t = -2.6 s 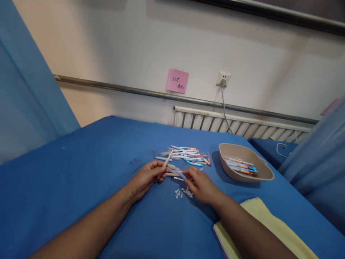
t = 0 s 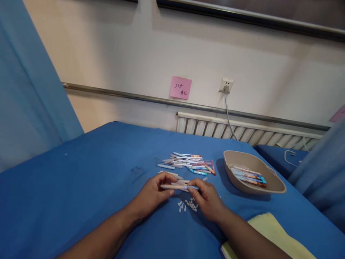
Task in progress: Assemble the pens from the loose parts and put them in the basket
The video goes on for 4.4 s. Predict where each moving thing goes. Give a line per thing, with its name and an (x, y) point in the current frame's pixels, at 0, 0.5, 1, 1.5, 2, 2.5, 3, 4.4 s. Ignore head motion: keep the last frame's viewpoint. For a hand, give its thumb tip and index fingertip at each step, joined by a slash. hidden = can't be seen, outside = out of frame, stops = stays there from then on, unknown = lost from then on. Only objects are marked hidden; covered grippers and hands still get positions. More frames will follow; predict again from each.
pale pink pen barrel: (172, 187) (175, 184) (180, 184) (188, 179) (185, 175) (182, 173) (185, 178) (188, 182)
light blue pen sleeve: (192, 188) (194, 186) (194, 185) (203, 179) (189, 166) (186, 165) (192, 173) (197, 181)
left hand: (178, 192)/(175, 183) (179, 186)/(179, 179) (180, 186)/(180, 183) (195, 184)/(194, 182) (189, 177)/(188, 179) (184, 170)/(188, 178) (188, 176)/(189, 185) (191, 183)/(191, 188)
right hand: (190, 189)/(187, 191) (192, 188)/(189, 188) (193, 187)/(190, 187) (201, 181)/(198, 180) (216, 167)/(216, 169) (211, 187)/(209, 186) (210, 180)/(209, 178) (211, 179)/(207, 177)

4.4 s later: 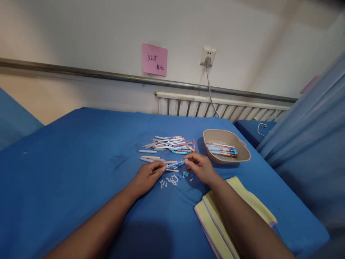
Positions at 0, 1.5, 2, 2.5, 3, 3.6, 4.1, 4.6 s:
pale pink pen barrel: (164, 168) (170, 171) (171, 169) (169, 170) (170, 171) (173, 160) (221, 140) (224, 144)
light blue pen sleeve: (174, 165) (178, 165) (178, 164) (177, 165) (179, 165) (178, 152) (229, 136) (231, 144)
teal pen end cap: (183, 162) (185, 161) (185, 157) (185, 160) (188, 160) (185, 146) (239, 132) (238, 144)
left hand: (167, 169)/(168, 172) (173, 172)/(171, 176) (172, 172)/(171, 177) (171, 172)/(170, 175) (172, 173)/(171, 175) (177, 163)/(174, 163) (224, 143)/(219, 143) (223, 147)/(221, 146)
right hand: (186, 162)/(183, 161) (185, 157)/(190, 163) (188, 158)/(184, 154) (186, 159)/(187, 162) (191, 154)/(192, 165) (188, 151)/(186, 156) (183, 153)/(180, 149) (178, 163)/(173, 154)

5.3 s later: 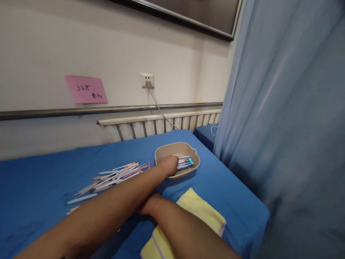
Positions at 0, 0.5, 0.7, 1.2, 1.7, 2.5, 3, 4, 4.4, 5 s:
white pen refill: hidden (110, 224) (110, 224) (110, 224) (110, 224) (110, 224) (110, 231) (111, 220) (126, 205) (130, 201)
left hand: (177, 169)/(176, 168) (129, 177)/(129, 176) (85, 216)/(88, 212) (92, 232)/(99, 228) (93, 234)/(104, 225) (94, 237)/(98, 237) (95, 240)/(98, 239) (97, 234)/(104, 228) (94, 229)/(101, 223) (94, 228)/(100, 226)
right hand: (124, 203)/(111, 189) (137, 185)/(134, 189) (139, 187)/(138, 192) (147, 196)/(149, 198) (146, 199)/(148, 199) (134, 204)/(135, 207) (133, 205)/(134, 208) (120, 208)/(123, 210) (134, 191)/(137, 194) (137, 188)/(140, 192)

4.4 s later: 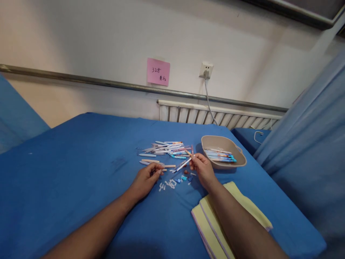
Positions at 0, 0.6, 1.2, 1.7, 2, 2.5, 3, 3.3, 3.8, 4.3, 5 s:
white pen refill: (183, 165) (186, 163) (179, 172) (184, 173) (192, 163) (194, 161) (192, 162) (193, 162) (193, 162) (192, 163) (197, 157)
pale pink pen barrel: hidden hidden (158, 171) (158, 171) (158, 171) (158, 171) (159, 174) (158, 175) (160, 176) (160, 178) (155, 165)
left hand: (162, 171)/(164, 169) (163, 170)/(164, 171) (171, 184)/(168, 192) (169, 178)/(168, 189) (155, 164)/(156, 165) (155, 170)/(155, 170) (156, 177)/(157, 172) (154, 178)/(156, 173) (156, 176)/(156, 174) (159, 178)/(158, 178) (159, 165)/(159, 161)
right hand: (192, 156)/(192, 160) (194, 155)/(193, 159) (181, 170)/(180, 172) (179, 174)/(177, 177) (188, 162)/(186, 166) (190, 160)/(187, 163) (189, 160)/(186, 164) (189, 160)/(186, 164) (189, 160)/(186, 163) (191, 159)/(186, 164) (194, 156)/(190, 157)

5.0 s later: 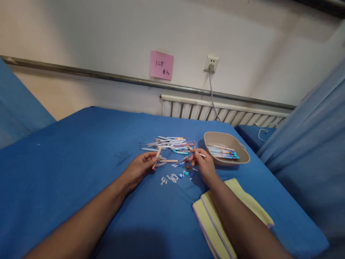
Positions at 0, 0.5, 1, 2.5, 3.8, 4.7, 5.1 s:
white pen refill: (198, 153) (195, 154) (195, 154) (187, 156) (193, 155) (195, 148) (196, 148)
pale pink pen barrel: (156, 158) (161, 167) (156, 162) (154, 167) (158, 169) (160, 172) (156, 175)
left hand: (160, 158)/(160, 155) (165, 169)/(165, 163) (160, 164)/(160, 159) (160, 161)/(158, 160) (163, 172)/(164, 171) (163, 174)/(165, 171) (159, 166)/(159, 164)
right hand: (196, 151)/(191, 152) (200, 149)/(191, 153) (196, 151)/(190, 153) (181, 153)/(177, 150) (191, 156)/(189, 155) (192, 147)/(189, 143) (198, 143)/(190, 149)

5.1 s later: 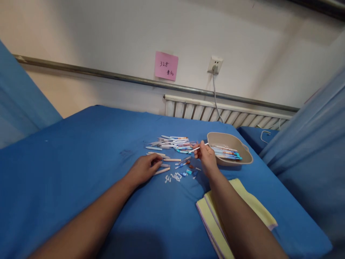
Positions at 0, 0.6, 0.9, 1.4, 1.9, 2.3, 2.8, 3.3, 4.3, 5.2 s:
white pen refill: (200, 147) (197, 150) (195, 152) (199, 153) (198, 154) (194, 152) (194, 152) (188, 156) (181, 157) hidden
left hand: (163, 163)/(164, 162) (151, 149)/(148, 150) (154, 152)/(152, 153) (162, 160)/(161, 161) (152, 150)/(152, 150) (154, 154)/(154, 153) (157, 156)/(157, 156) (146, 149)/(146, 148) (150, 151)/(152, 146) (146, 151)/(149, 148)
right hand: (202, 142)/(194, 148) (198, 146)/(198, 151) (198, 145)/(199, 152) (201, 143)/(202, 152) (201, 144)/(201, 152) (200, 146)/(200, 151) (201, 145)/(198, 151) (194, 147)/(194, 153) (184, 159)/(185, 158) (171, 150)/(171, 149)

